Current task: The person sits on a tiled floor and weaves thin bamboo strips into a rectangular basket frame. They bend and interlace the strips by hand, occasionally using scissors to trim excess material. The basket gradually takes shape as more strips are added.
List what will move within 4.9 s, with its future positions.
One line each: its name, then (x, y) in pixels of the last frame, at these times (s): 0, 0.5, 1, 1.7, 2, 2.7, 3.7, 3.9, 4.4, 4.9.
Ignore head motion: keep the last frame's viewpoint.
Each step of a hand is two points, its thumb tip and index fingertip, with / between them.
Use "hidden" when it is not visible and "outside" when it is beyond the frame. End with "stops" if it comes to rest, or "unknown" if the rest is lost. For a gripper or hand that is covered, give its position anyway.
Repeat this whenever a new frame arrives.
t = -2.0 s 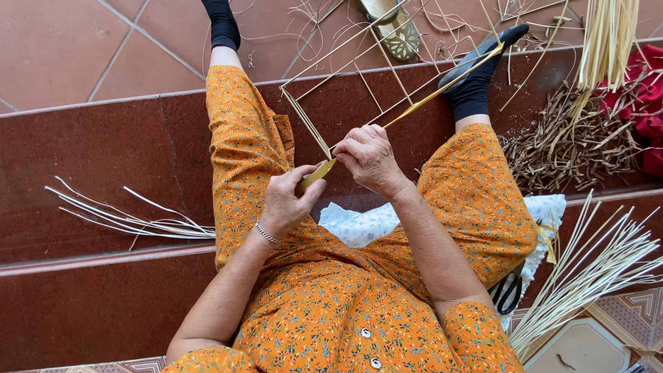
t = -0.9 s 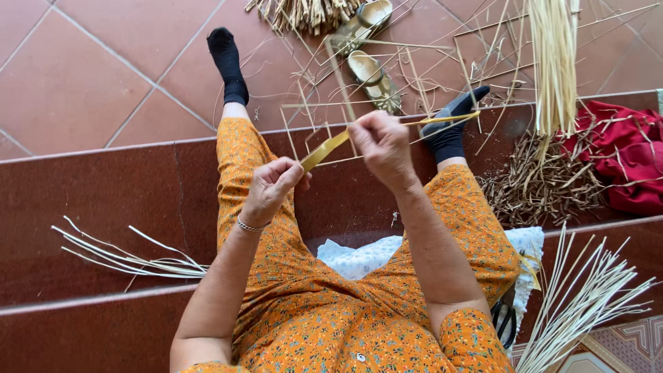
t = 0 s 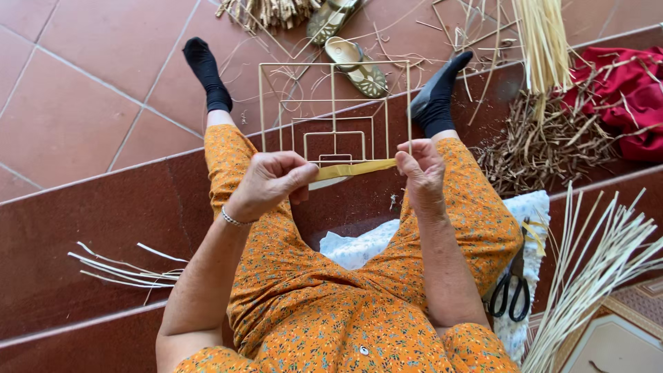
gold wire basket frame: (337, 116) (339, 120) (341, 122) (342, 118) (335, 114) (340, 114) (335, 108) (321, 100) (326, 108) (334, 120)
roll of yellow tape: (323, 176) (253, 176) (251, 170) (269, 166) (272, 163) (280, 156) (274, 160) (257, 166) (261, 165) (274, 164)
large black scissors: (513, 282) (513, 282) (513, 282) (513, 282) (513, 282) (513, 282) (513, 282) (513, 282) (509, 263) (567, 200)
scrap of yellow tape: (535, 234) (535, 234) (535, 234) (535, 234) (535, 234) (535, 234) (535, 234) (535, 234) (535, 234) (579, 132)
left hand: (311, 169)/(314, 177) (269, 171)/(256, 174) (276, 171)/(258, 164) (286, 170)/(282, 168) (289, 171)/(282, 168) (283, 174)/(286, 167) (273, 171)/(272, 170) (255, 166)/(253, 164) (262, 160)/(255, 158) (277, 170)/(274, 164)
right hand: (399, 153)/(403, 150) (408, 154)/(411, 150) (408, 153)/(411, 148) (374, 161)/(367, 156) (402, 148)/(396, 140) (418, 60)/(413, 60) (532, 147)/(521, 142) (548, 233)/(544, 234) (496, 275)/(515, 271) (592, 220)/(527, 185)

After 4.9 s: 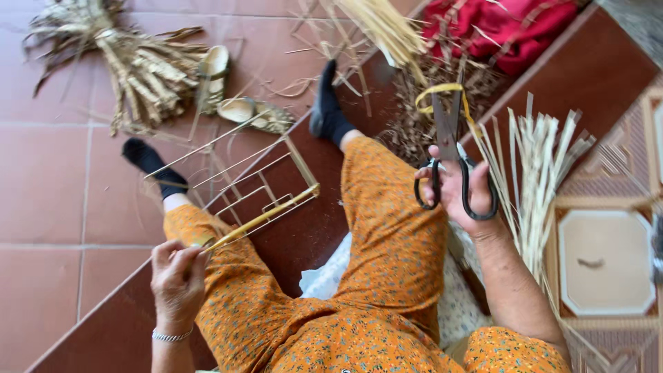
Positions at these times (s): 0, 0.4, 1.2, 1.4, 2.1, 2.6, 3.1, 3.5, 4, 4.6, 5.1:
large black scissors: (452, 161) (353, 166) (316, 128) (314, 134) (310, 120) (315, 127) (317, 132) (306, 130) (314, 137) (315, 141) (322, 134)
scrap of yellow tape: (443, 93) (316, 125) (303, 96) (283, 108) (266, 123) (273, 120) (253, 120) (270, 120) (264, 115) (273, 108) (267, 91)
left hand: (205, 252)/(200, 249) (215, 254)/(211, 251) (217, 258)/(212, 254) stops
right hand: (488, 165)/(432, 155) (373, 153)/(350, 170) (328, 147)/(320, 118) (324, 163)/(319, 115) (326, 162)/(316, 106) (320, 141)/(322, 141) (321, 146)/(315, 131) (310, 157)/(310, 120) (318, 155)/(318, 137) (310, 154)/(312, 144) (317, 148)/(314, 131)

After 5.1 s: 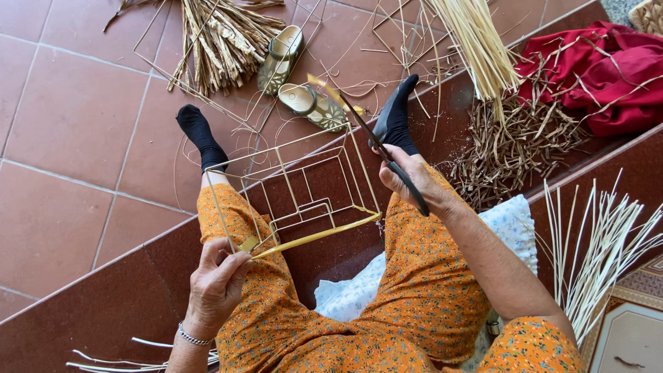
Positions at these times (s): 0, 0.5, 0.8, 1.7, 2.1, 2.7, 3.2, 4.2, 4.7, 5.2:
gold wire basket frame: (295, 189) (286, 185) (281, 163) (277, 166) (273, 167) (282, 170) (307, 166) (296, 167) (293, 168) (288, 168)
roll of yellow tape: (248, 246) (244, 245) (240, 237) (237, 237) (237, 239) (248, 230) (282, 225) (299, 251) (309, 242) (308, 243)
large black scissors: (385, 155) (445, 167) (525, 225) (510, 249) stops
scrap of yellow tape: (337, 95) (407, 111) (499, 168) (491, 189) (496, 191) hidden hidden hidden hidden hidden
left hand: (252, 263)/(249, 255) (246, 257)/(243, 250) (240, 245)/(236, 235) (235, 243)/(231, 236) (234, 248)/(231, 240) (250, 243)/(248, 235) (291, 241)/(287, 232) (312, 251)/(309, 242) stops
right hand: (378, 169)/(375, 147) (426, 169)/(435, 155) (504, 237)/(533, 220) (496, 205)/(499, 214) (503, 191)/(503, 195) (507, 133)/(499, 123) (347, 209)/(338, 196) (341, 194)/(332, 194) (341, 194)/(331, 200) (342, 176)/(339, 175)

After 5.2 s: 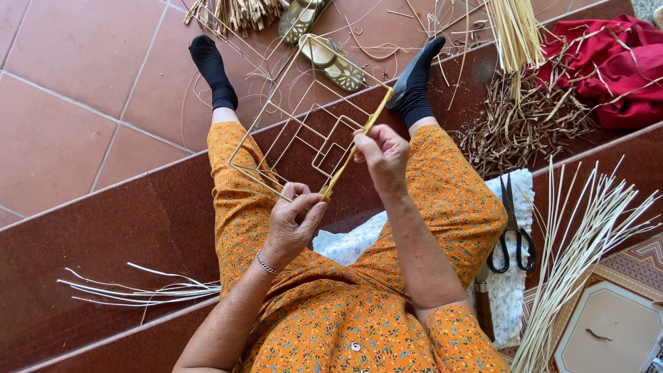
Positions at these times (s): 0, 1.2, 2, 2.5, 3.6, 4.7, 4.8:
roll of yellow tape: (319, 197) (319, 197) (311, 206) (311, 223) (320, 210) (337, 163) (331, 165)
left hand: (324, 206)/(323, 199) (324, 205)/(320, 206) (325, 217)/(301, 186) (317, 238)/(319, 233) (312, 215)/(319, 230) (340, 165)/(343, 162) (332, 168)/(333, 168)
right hand: (360, 136)/(357, 135) (344, 168)/(334, 163) (332, 171)/(342, 142) (333, 171)/(350, 142) (308, 200)/(315, 198) (394, 134)/(394, 133) (393, 134)/(394, 133)

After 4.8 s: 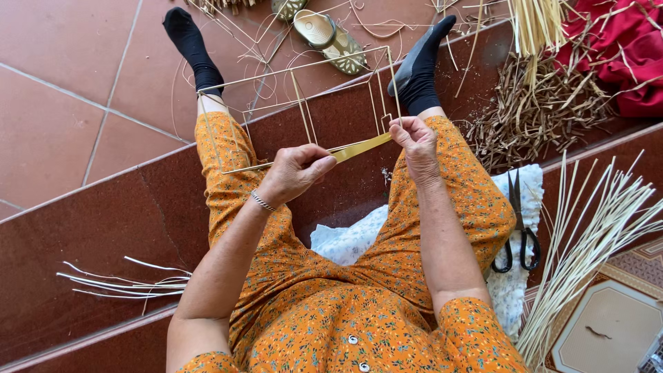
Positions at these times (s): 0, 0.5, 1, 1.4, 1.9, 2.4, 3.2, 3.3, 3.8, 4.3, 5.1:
gold wire basket frame: (306, 110) (310, 113) (311, 112) (313, 112) (313, 110) (305, 107) (327, 98) (327, 100) (321, 114) stops
roll of yellow tape: (329, 157) (241, 184) (208, 178) (212, 177) (185, 191) (188, 179) (251, 218) hidden hidden hidden hidden
left hand: (331, 160)/(332, 160) (225, 180)/(229, 185) (232, 179)/(206, 176) (234, 176)/(210, 170) (244, 178)/(236, 174) (241, 169)/(233, 174) (303, 191)/(296, 193) (305, 192)/(298, 195) (320, 201)/(315, 200) (320, 198)/(310, 204) (321, 200)/(314, 201)
right hand: (393, 126)/(395, 124) (399, 127)/(401, 123) (400, 127)/(401, 124) (398, 127)/(401, 122) (338, 151)/(336, 141) (382, 130)/(388, 126) (345, 136)/(345, 151) (347, 136)/(347, 151) (355, 138)/(347, 146) (336, 166)/(327, 169) (329, 172)/(322, 164)

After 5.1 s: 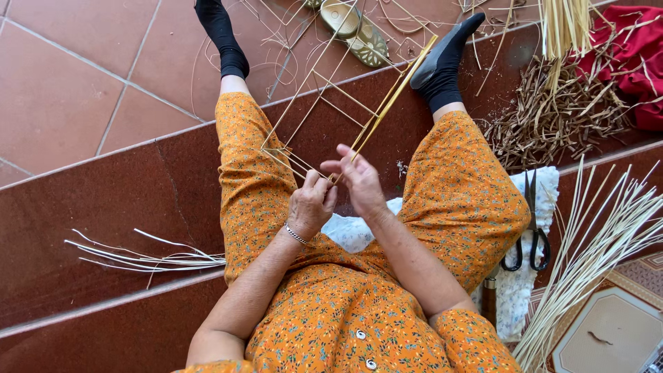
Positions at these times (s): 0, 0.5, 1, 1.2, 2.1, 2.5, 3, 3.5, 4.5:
gold wire basket frame: (344, 91) (340, 94) (336, 90) (339, 89) (295, 66) (321, 86) (320, 96) (322, 97) (325, 90)
roll of yellow tape: hidden (323, 191) hidden hidden (349, 119) (366, 143) (278, 162) (235, 165) (248, 196)
left hand: (335, 184)/(328, 184) (324, 197)/(317, 187) (322, 188)/(319, 185) (320, 191)/(316, 191) (330, 147)/(343, 130) (345, 147)/(357, 145) (266, 152)/(272, 161) (258, 162)/(226, 161) (315, 177)/(306, 182)
right hand: (346, 157)/(338, 148) (338, 161)/(333, 149) (330, 178)/(335, 172) (319, 194)/(326, 188) (387, 76)/(379, 82) (398, 123)/(397, 106) (391, 126)/(401, 106) (394, 127)/(404, 109) (407, 80)/(421, 67)

